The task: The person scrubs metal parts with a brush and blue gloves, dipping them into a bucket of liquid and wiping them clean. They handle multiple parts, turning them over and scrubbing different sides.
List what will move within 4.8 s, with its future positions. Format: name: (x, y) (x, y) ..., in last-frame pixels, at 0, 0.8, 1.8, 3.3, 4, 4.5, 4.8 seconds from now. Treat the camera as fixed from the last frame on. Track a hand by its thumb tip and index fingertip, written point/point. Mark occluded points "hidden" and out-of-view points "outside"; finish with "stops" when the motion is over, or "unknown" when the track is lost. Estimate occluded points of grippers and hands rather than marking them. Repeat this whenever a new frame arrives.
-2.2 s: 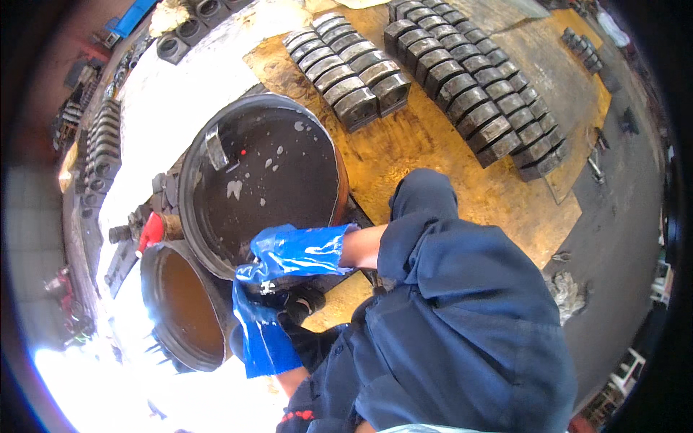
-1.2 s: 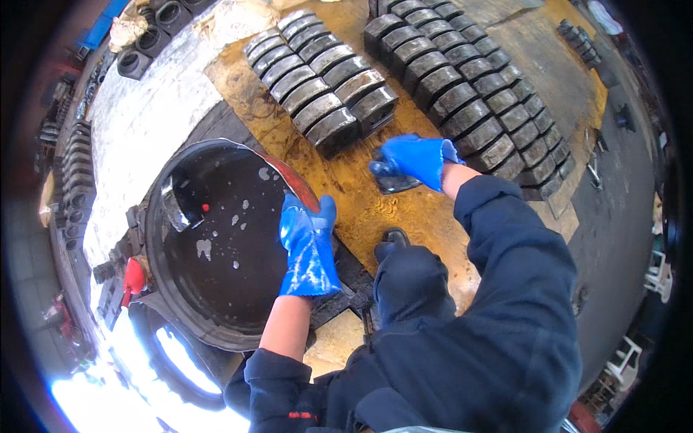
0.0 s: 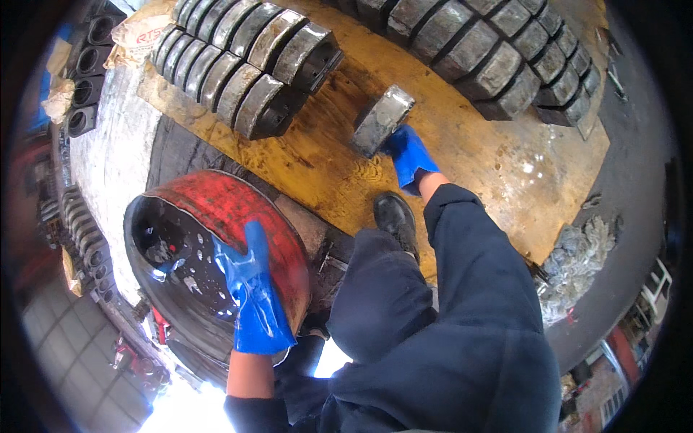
arched metal bearing housing: (382, 121) (339, 62) (326, 69) stops
arched metal bearing housing: (162, 263) (162, 263) (162, 263) (174, 258) (226, 283) (222, 301) (222, 301)
left hand: (255, 226)/(207, 226) (253, 232)/(206, 235) (231, 298)/(218, 269) (185, 377)/(185, 361) (182, 357)/(184, 340) (201, 343)/(203, 326) (226, 350)/(232, 338)
right hand: (389, 130)/(381, 132) (336, 72)/(334, 73) (536, 211)/(521, 206) (166, 256)/(164, 251) (221, 295)/(217, 261) (304, 315)/(289, 290) (291, 317)/(293, 302)

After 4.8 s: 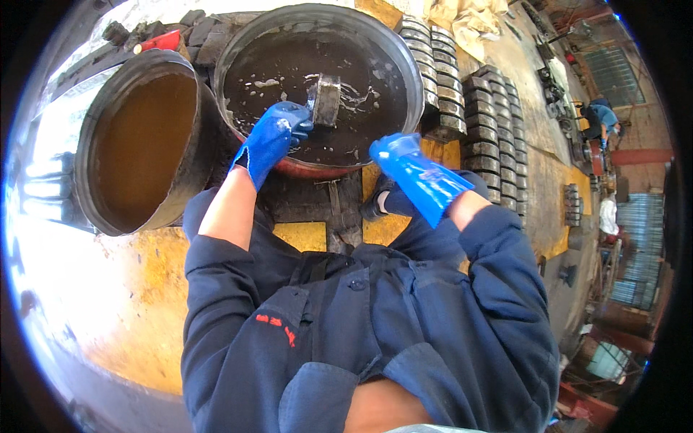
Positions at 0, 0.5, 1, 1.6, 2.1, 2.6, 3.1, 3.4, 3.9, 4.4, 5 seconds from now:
arched metal bearing housing: (326, 101) (326, 101) (326, 101) (324, 87) (302, 96) (297, 99) stops
thin bent metal wire: (366, 162) (357, 114) (335, 99) (361, 91) (326, 118) (331, 125) (326, 119) (327, 117) (323, 121) (328, 131) (330, 134)
left hand: (309, 108)/(313, 114) (315, 101)/(328, 101) (307, 89)/(315, 89) (330, 110)/(303, 81) (306, 119)/(280, 89) (302, 118)/(272, 95) (296, 118)/(269, 96) stops
right hand: (381, 158)/(384, 156) (381, 123)/(376, 127) (347, 106)/(345, 98) (371, 105)/(370, 106) (341, 126)/(338, 124) (345, 138)/(343, 137) (346, 136)/(345, 135) (346, 135)/(345, 133) (349, 141)/(348, 138) (343, 142)/(343, 142) (346, 147)/(345, 147)

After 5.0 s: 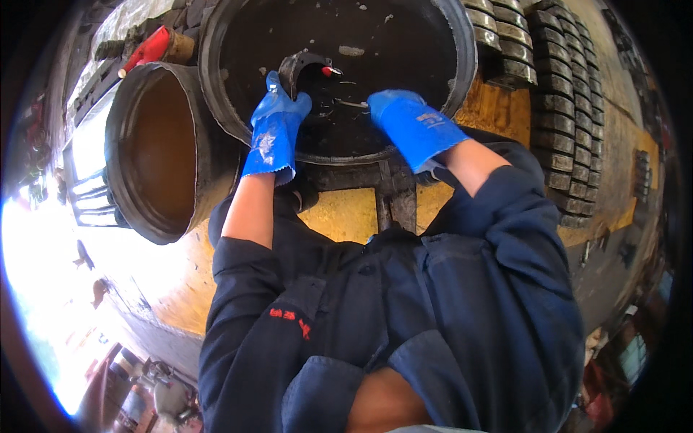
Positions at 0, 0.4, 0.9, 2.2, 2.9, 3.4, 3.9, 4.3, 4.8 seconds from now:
arched metal bearing housing: (300, 73) (297, 75) (303, 71) (296, 74) (285, 81) (292, 75) (282, 80) (296, 86) (295, 89)
red-handled brush: (330, 71) (330, 71) (330, 71) (358, 56) (315, 56) (368, 58) (316, 73) (333, 115) (323, 111)
thin bent metal wire: (355, 104) (350, 107) (396, 141) hidden hidden hidden hidden hidden hidden
left hand: (304, 97)/(268, 77) (304, 98)/(268, 78) (315, 93)/(278, 70) (307, 101)/(278, 83) (299, 109)/(281, 88) (300, 106)/(280, 90) (261, 101)/(268, 79) (259, 107)/(266, 80) (266, 105)/(273, 79)
right hand: (376, 119)/(377, 115) (380, 120)/(381, 115) (426, 141)/(422, 128) (359, 45)/(362, 51) (305, 80)/(307, 79) (362, 45)/(360, 54) (327, 53)/(320, 59) (329, 111)/(331, 116) (331, 95)/(325, 100)

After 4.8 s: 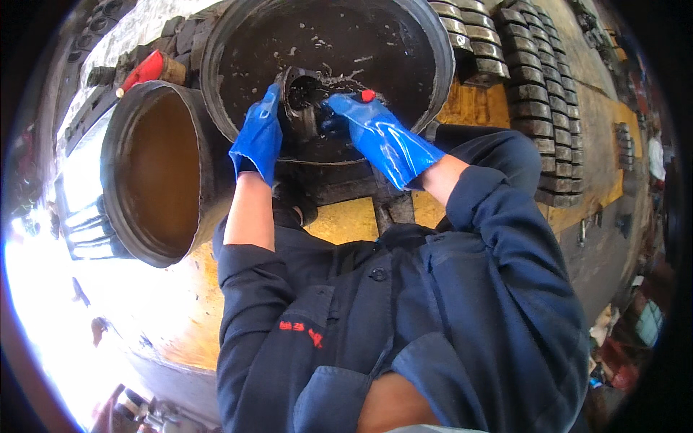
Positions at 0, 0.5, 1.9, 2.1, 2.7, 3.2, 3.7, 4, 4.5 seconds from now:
arched metal bearing housing: (300, 95) (293, 85) (269, 121) (280, 96) (291, 86) (297, 90) (291, 95) (282, 98) (298, 85)
red-handled brush: (329, 113) (352, 62) (292, 76) (300, 122) (293, 106) (316, 91) (313, 96) (303, 92) (300, 96)
left hand: (271, 113)/(278, 88) (292, 90)/(280, 97) (256, 97)/(266, 98) (269, 97)/(277, 93) (278, 87)/(290, 97) (277, 108)/(284, 92) (263, 117)/(269, 93) (264, 111)/(270, 94) (287, 86)/(295, 90)
right hand: (334, 98)/(328, 105) (346, 64)/(346, 73) (309, 81)/(297, 85) (319, 94)/(311, 99) (308, 110)/(306, 112) (318, 107)/(309, 95) (308, 102)/(302, 93) (312, 101)/(303, 96) (310, 119)/(306, 115)

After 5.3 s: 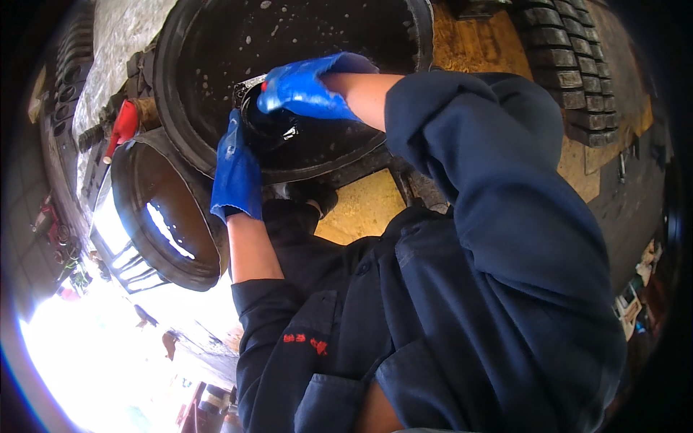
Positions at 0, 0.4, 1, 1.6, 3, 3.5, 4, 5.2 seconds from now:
red-handled brush: (261, 93) (269, 100) (248, 102) (254, 109) (260, 85) (261, 109) (259, 117) hidden
left hand: (245, 135)/(242, 116) (243, 142)/(240, 117) (228, 110)/(239, 103) (231, 107)/(246, 103) (232, 122)/(237, 106) (234, 110)/(244, 101) (238, 104)/(251, 101) (235, 106)/(250, 102)
right hand: (270, 111)/(265, 101) (268, 112)/(277, 92) (258, 112)/(259, 101) (266, 133)/(263, 127) (263, 103)/(265, 102) (265, 134)/(265, 129) (264, 123)/(269, 115) (264, 119)/(262, 116)

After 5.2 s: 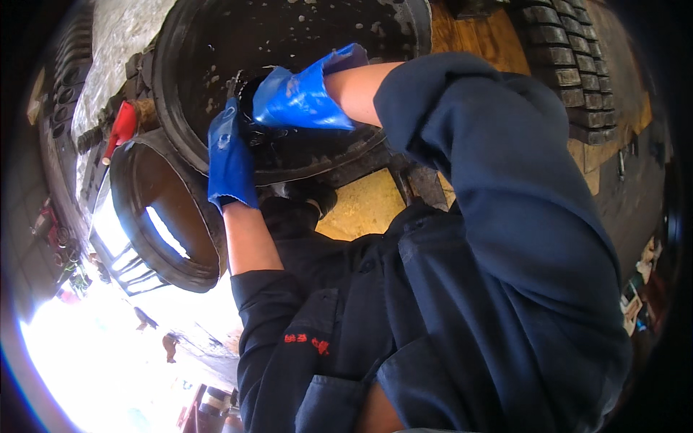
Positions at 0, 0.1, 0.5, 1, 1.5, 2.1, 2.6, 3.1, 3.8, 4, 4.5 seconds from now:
arched metal bearing housing: (247, 97) (247, 100) (244, 97) (250, 99) (247, 100) (247, 91) (251, 87) (251, 86) (244, 93) (252, 81) (244, 88)
red-handled brush: hidden hidden (258, 104) (280, 86) (270, 79) (262, 113) (272, 95) (286, 106) (279, 81) (292, 76) (295, 79)
left hand: (233, 104)/(249, 100) (233, 103)/(248, 97) (231, 102)/(241, 100) (234, 100)/(247, 97) (231, 102)/(245, 99) (235, 101)/(239, 103) (238, 100)/(240, 104) (242, 98)/(243, 102) (239, 100)/(244, 101) (240, 103)/(237, 107) (249, 92)/(244, 100)
right hand: (262, 116)/(260, 114) (270, 122)/(265, 119) (269, 122)/(265, 115) (263, 90)/(264, 89) (269, 104)/(258, 91) (270, 125)/(264, 115) (265, 116)/(264, 111) (272, 93)/(283, 85) (273, 88)/(282, 82) (278, 100)/(285, 88) (296, 81)/(291, 68)

